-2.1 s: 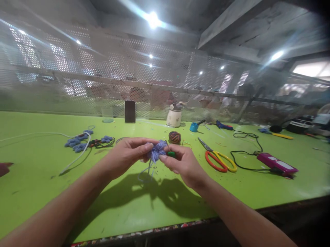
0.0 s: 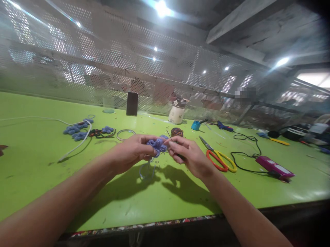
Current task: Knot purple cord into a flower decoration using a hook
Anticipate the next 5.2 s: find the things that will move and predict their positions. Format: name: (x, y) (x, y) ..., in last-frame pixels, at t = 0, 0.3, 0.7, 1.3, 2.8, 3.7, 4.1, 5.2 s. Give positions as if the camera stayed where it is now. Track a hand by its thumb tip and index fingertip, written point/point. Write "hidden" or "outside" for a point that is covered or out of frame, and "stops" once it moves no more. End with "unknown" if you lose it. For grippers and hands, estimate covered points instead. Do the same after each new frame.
green-handled crochet hook: (171, 140) hidden hidden hidden (174, 146) (180, 148) hidden hidden
left hand: (160, 155)/(170, 143) (159, 148)/(167, 136) (160, 153)/(170, 141) (159, 150)/(169, 138) (165, 154)/(172, 142) (159, 152)/(167, 139) stops
right hand: (170, 145)/(167, 146) (175, 146)/(173, 152) (170, 151)/(166, 157) (172, 151)/(168, 158) (164, 146)/(168, 153) (176, 137)/(171, 151) (166, 150)/(166, 160) (167, 150)/(168, 159)

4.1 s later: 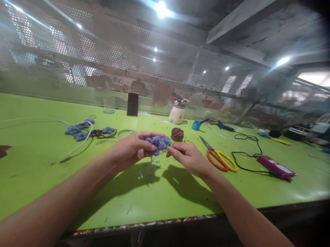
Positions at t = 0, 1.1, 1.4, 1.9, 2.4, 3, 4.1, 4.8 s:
purple yarn flower: (158, 144) (159, 145) (160, 145) (161, 145) (163, 144) (166, 141) (163, 144) (162, 145)
green-handled crochet hook: hidden hidden hidden (172, 157) (179, 160) (175, 155) (176, 160) hidden
left hand: (159, 149)/(166, 136) (161, 151)/(167, 137) (163, 152)/(168, 138) (162, 155)/(168, 138) (155, 143)/(163, 131) (167, 145)/(165, 144) (163, 143)/(159, 147) (162, 142)/(158, 148)

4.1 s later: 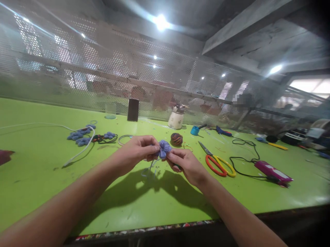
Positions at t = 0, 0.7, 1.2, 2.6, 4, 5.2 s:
purple yarn flower: (163, 150) (163, 150) (163, 149) (163, 150) (162, 182) (160, 161)
left hand: (163, 149)/(159, 152) (163, 148)/(159, 154) (162, 152)/(158, 152) (162, 151)/(161, 153) (161, 185)/(165, 177) (165, 163)/(160, 156)

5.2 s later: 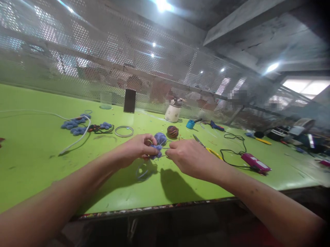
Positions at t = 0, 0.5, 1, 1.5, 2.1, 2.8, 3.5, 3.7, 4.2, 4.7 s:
purple yarn flower: (156, 151) (153, 142) (150, 140) (149, 138) (149, 138) (150, 142) (154, 144) stops
left hand: (161, 153)/(157, 146) (153, 143)/(156, 135) (150, 143)/(156, 131) (150, 140)/(157, 122) (148, 142)/(154, 135) (151, 145)/(149, 142) (155, 145)/(150, 147) (155, 144)/(151, 148) (156, 147)/(151, 149) (156, 145)/(157, 134)
right hand: (174, 154)/(176, 160) (170, 146)/(173, 152) (165, 141)/(163, 146) (161, 141)/(159, 143) (155, 135)/(156, 140) (159, 138)/(159, 142) (161, 140)/(163, 143) (162, 136)/(162, 142) (162, 136)/(162, 139) (160, 138)/(160, 136)

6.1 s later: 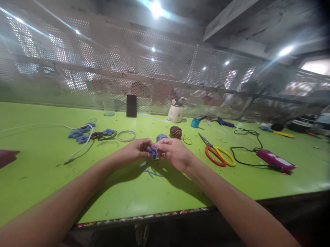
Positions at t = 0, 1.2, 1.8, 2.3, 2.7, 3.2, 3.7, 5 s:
purple yarn flower: (153, 152) (151, 144) (151, 145) (152, 149) (153, 157) (155, 159) (152, 156) (151, 166)
left hand: (155, 157)/(155, 151) (150, 142)/(152, 138) (153, 145)/(157, 140) (154, 152)/(160, 142) (154, 157)/(155, 152) (152, 156)/(156, 158) (154, 151)/(152, 154) (149, 160)/(152, 160)
right hand: (153, 144)/(157, 148) (152, 148)/(155, 153) (160, 138)/(162, 142) (161, 139)/(163, 143) (156, 143)/(160, 147) (157, 144)/(160, 148) (156, 144)/(160, 147) (151, 151)/(153, 155)

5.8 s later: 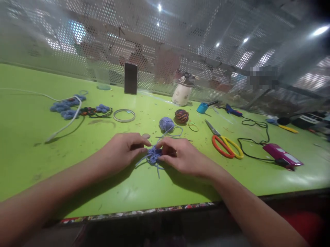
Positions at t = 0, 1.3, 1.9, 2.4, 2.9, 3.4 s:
left hand: (146, 149)/(151, 149) (147, 148)/(146, 155) (143, 148)/(144, 154) (143, 149)/(146, 153) (142, 150)/(146, 153) (144, 152)/(145, 156)
right hand: (160, 158)/(157, 152) (166, 136)/(169, 137) (170, 129)/(170, 125) (165, 142)/(166, 143) (162, 144)/(163, 152) (152, 155)/(148, 157)

